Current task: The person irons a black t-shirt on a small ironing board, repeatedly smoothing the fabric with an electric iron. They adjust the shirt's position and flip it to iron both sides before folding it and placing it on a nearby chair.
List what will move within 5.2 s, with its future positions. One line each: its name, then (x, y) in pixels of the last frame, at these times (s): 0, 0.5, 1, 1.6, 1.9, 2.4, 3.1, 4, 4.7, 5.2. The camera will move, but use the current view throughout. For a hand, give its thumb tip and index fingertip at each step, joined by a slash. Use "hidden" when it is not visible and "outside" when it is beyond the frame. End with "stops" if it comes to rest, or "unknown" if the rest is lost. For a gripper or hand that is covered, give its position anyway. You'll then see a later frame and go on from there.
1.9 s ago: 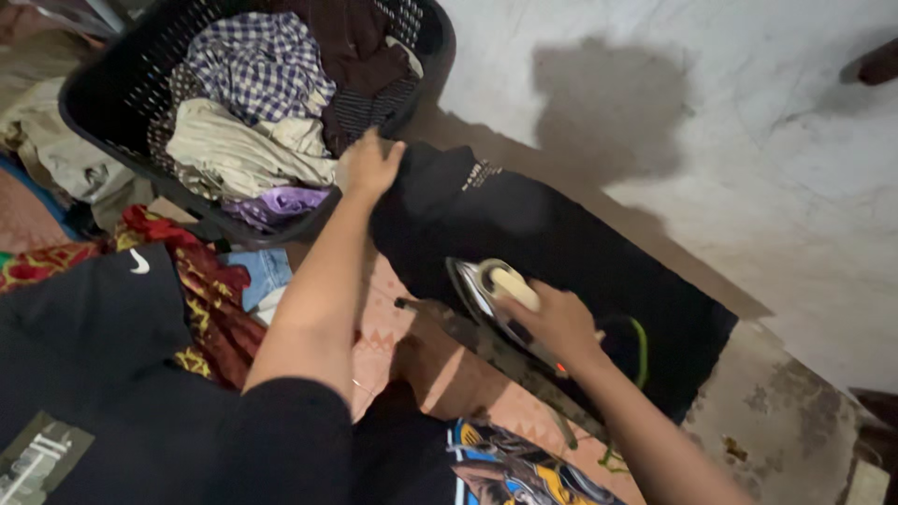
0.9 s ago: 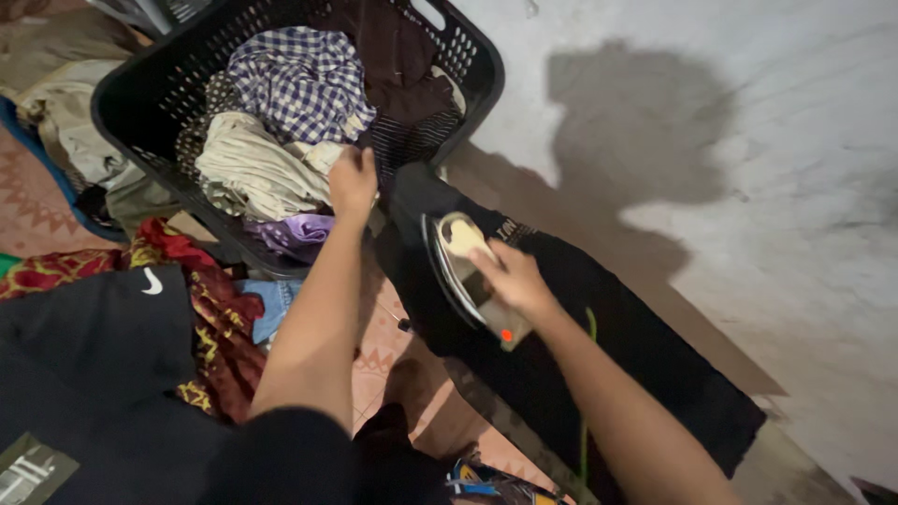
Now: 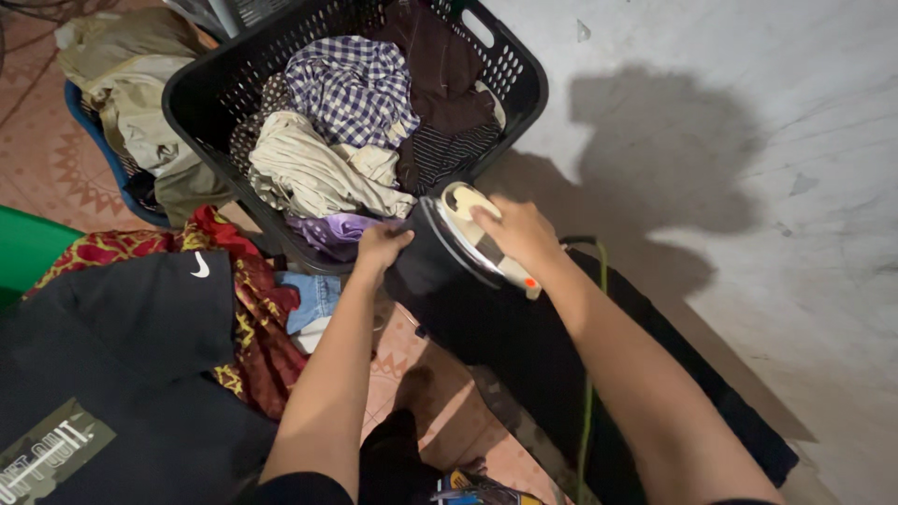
cream electric iron: (473, 236) (495, 221) (579, 383) (737, 388) (715, 481) (840, 457) outside outside outside outside
black t-shirt with Lion of the Desert print: (554, 358) (544, 347) (609, 330) (601, 348) (601, 348) (601, 348) (601, 348) (601, 348) (613, 337) (879, 349)
left hand: (412, 234)/(405, 229) (404, 229)/(398, 233) (399, 228)/(387, 223) (507, 315)/(496, 276) (504, 311)/(491, 271) (500, 307)/(488, 269) (601, 464)/(634, 431) outside/(693, 503) (554, 362)/(556, 368) (693, 241)/(613, 246)
right hand: (472, 210)/(484, 211) (492, 179)/(505, 185) (529, 338)/(546, 332) (647, 301)/(661, 309) (605, 413)/(621, 401) (713, 329)/(712, 338) (769, 487)/outside outside (776, 461)/(771, 449) outside

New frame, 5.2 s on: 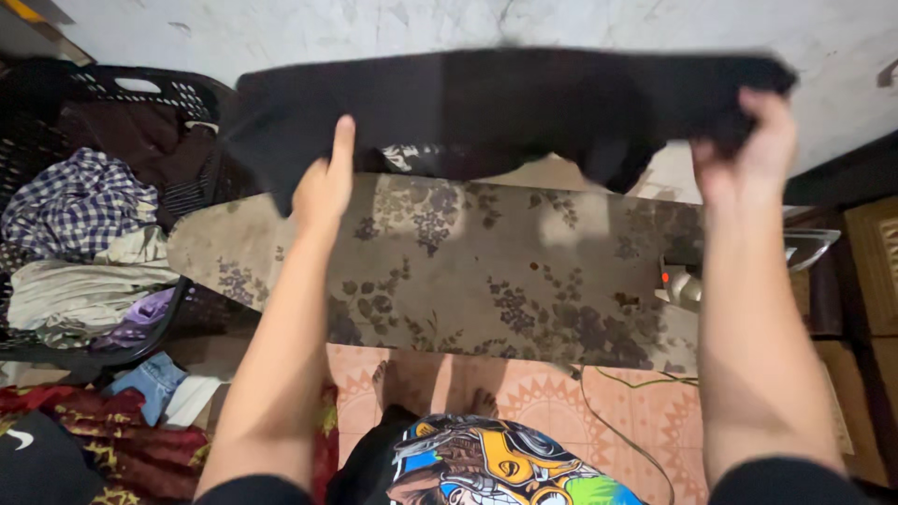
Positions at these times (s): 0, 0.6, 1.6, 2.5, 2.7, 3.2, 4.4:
black t-shirt with Lion of the Desert print: (498, 112) (435, 264) (423, 267) (451, 294) (449, 297) (441, 281) (424, 265)
left hand: (343, 131)/(339, 176) (347, 327)/(344, 332) (253, 233)/(245, 231) (254, 196)/(228, 208) (259, 196)/(242, 192) (236, 230)/(216, 223) (448, 304)/(459, 264)
right hand: (747, 107)/(743, 92) (610, 328)/(630, 314) (518, 269)/(532, 245) (515, 231)/(529, 205) (514, 232)/(527, 206) (519, 228)/(532, 202) (552, 215)/(567, 190)

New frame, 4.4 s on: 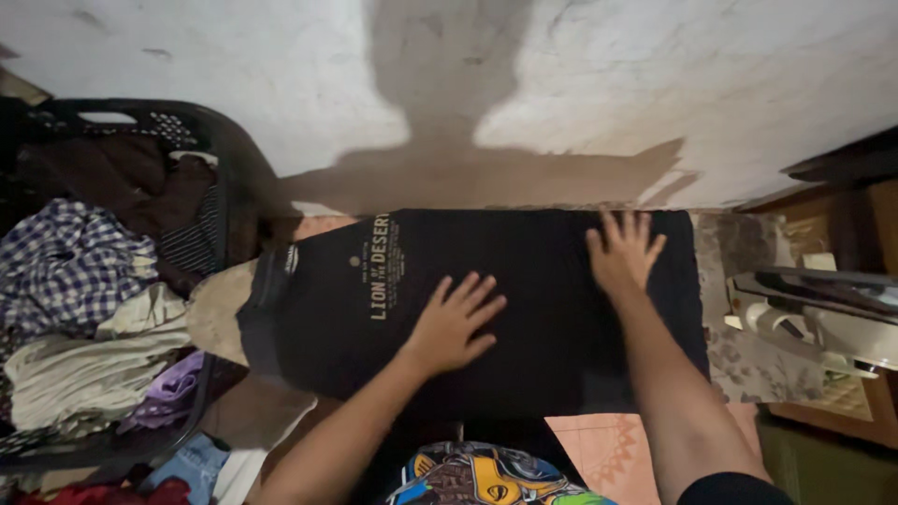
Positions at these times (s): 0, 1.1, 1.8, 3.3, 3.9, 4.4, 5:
cream electric iron: (821, 317) (821, 317) (615, 331) (442, 235) (565, 263) (569, 329) (622, 282)
left hand: (494, 341)/(503, 298) (504, 339)/(478, 291) (375, 319)/(340, 299) (376, 320)/(330, 307) (374, 317)/(328, 304) (372, 316)/(326, 303) (378, 332)/(347, 314)
right hand: (589, 235)/(604, 207) (681, 351)/(713, 343) (619, 310)/(629, 286) (426, 200)/(457, 192) (561, 233)/(588, 227) (569, 319)/(587, 298) (608, 260)/(625, 241)

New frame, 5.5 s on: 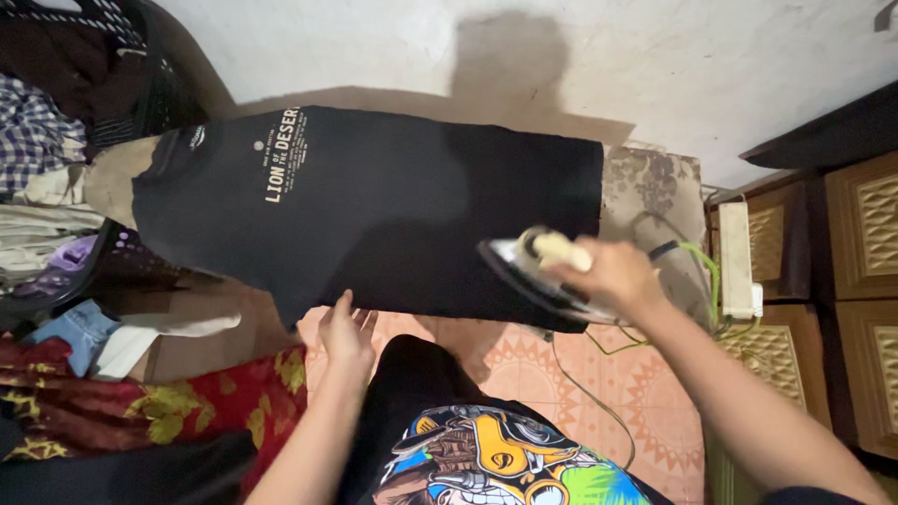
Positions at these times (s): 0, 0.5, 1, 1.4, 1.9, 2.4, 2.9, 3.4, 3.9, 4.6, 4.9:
cream electric iron: (547, 274) (483, 290) (639, 249) (726, 182) (722, 240) (733, 243) stops
black t-shirt with Lion of the Desert print: (386, 213) (386, 213) (386, 213) (386, 213) (400, 213) (411, 210) (429, 238) (432, 223) (416, 233) (467, 237) (428, 210)
left hand: (348, 295)/(351, 296) (340, 297)/(336, 316) (414, 325)/(414, 289) (402, 305)/(410, 284) (345, 289)/(358, 263) (366, 267)/(359, 261) (371, 306)/(354, 288) (258, 244)/(217, 236) (213, 290)/(145, 270) (550, 174)/(545, 153) (606, 182)/(607, 166)
right hand: (550, 275)/(578, 263) (482, 305)/(506, 284) (642, 237)/(656, 234) (695, 218)/(721, 201) (673, 271)/(694, 268) (596, 282)/(605, 264) (619, 329)/(626, 323) (599, 285)/(621, 288) (608, 313)/(633, 317) (620, 315)/(643, 313) (623, 324)/(649, 320)

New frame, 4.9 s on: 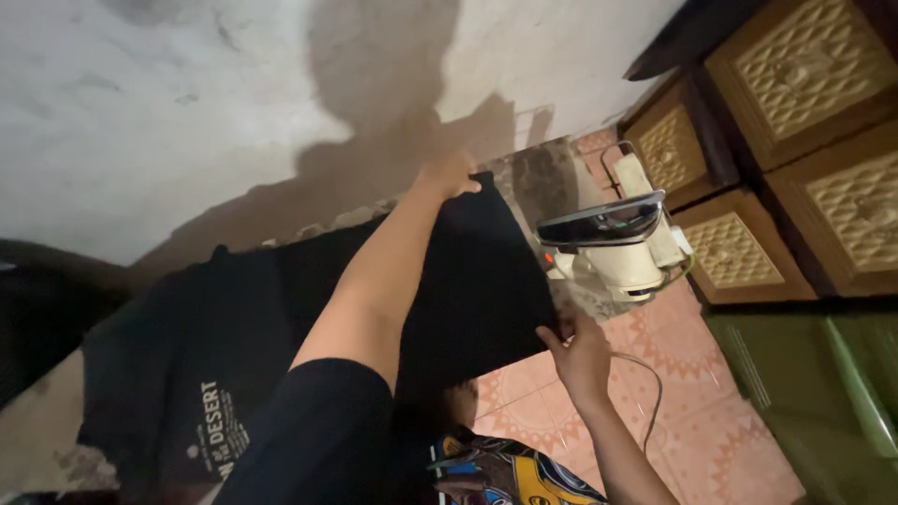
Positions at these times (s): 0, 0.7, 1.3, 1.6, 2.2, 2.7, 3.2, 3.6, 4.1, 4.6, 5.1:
cream electric iron: (606, 248) (606, 248) (611, 234) (566, 290) (523, 264) (521, 291) (549, 230) (459, 328) (457, 204) (351, 303) (291, 272)
black t-shirt with Lion of the Desert print: (309, 309) (315, 284) (309, 288) (311, 287) (299, 295) (308, 297) (366, 322) (327, 339) (326, 349) (311, 361) (309, 352)
left hand: (477, 187)/(472, 169) (492, 172)/(492, 161) (493, 176)/(492, 163) (497, 176)/(496, 165) (500, 172)/(501, 160) (515, 179)/(521, 167) (466, 173)/(462, 169) (356, 237)/(347, 231) (333, 246)/(323, 241) (296, 257)/(295, 248) (217, 274)/(206, 264)
right hand: (541, 330)/(564, 313) (549, 326)/(565, 318) (591, 272)/(606, 262) (572, 332)/(594, 316) (513, 278)/(540, 272) (508, 318)/(530, 304) (547, 221)/(571, 225) (476, 351)/(487, 312) (459, 198)/(487, 179) (384, 317)/(395, 274) (325, 263)/(334, 231)

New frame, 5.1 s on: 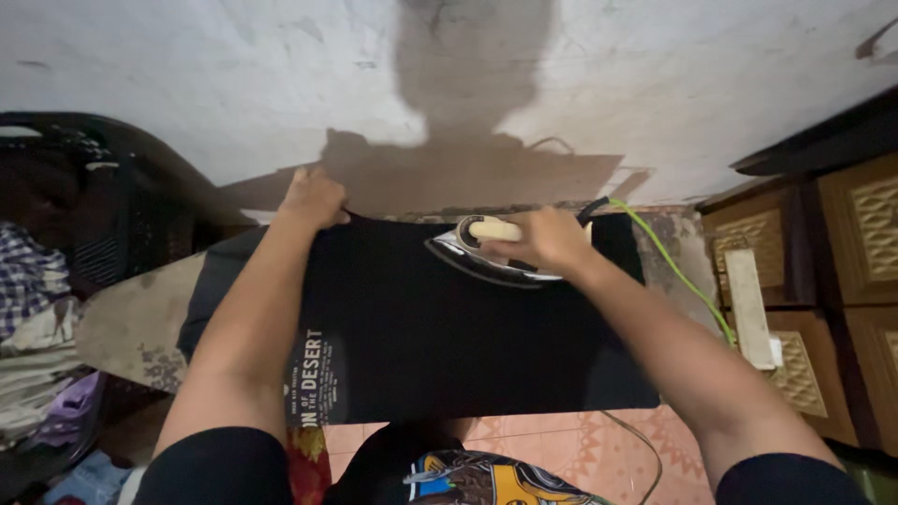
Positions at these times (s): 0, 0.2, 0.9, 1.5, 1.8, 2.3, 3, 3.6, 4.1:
cream electric iron: (498, 251) (466, 250) (505, 336) (612, 270) (608, 314) (632, 306) (554, 290) (651, 318) (486, 357)
black t-shirt with Lion of the Desert print: (414, 323) (414, 322) (422, 312) (422, 312) (422, 312) (414, 281) (416, 260) (411, 298) (411, 298)
left hand: (347, 222)/(339, 211) (342, 214)/(331, 203) (393, 230)/(391, 210) (497, 307)/(488, 270) (549, 207)/(547, 199) (611, 211)/(617, 201) (630, 213)/(637, 206) (562, 226)/(563, 202) (324, 348)/(292, 326)
right hand: (487, 249)/(493, 222) (447, 245)/(478, 231) (500, 348)/(526, 320) (611, 244)/(636, 263) (632, 304)/(628, 309) (649, 303)/(640, 301) (541, 293)/(541, 288) (667, 314)/(665, 309) (496, 378)/(505, 342)

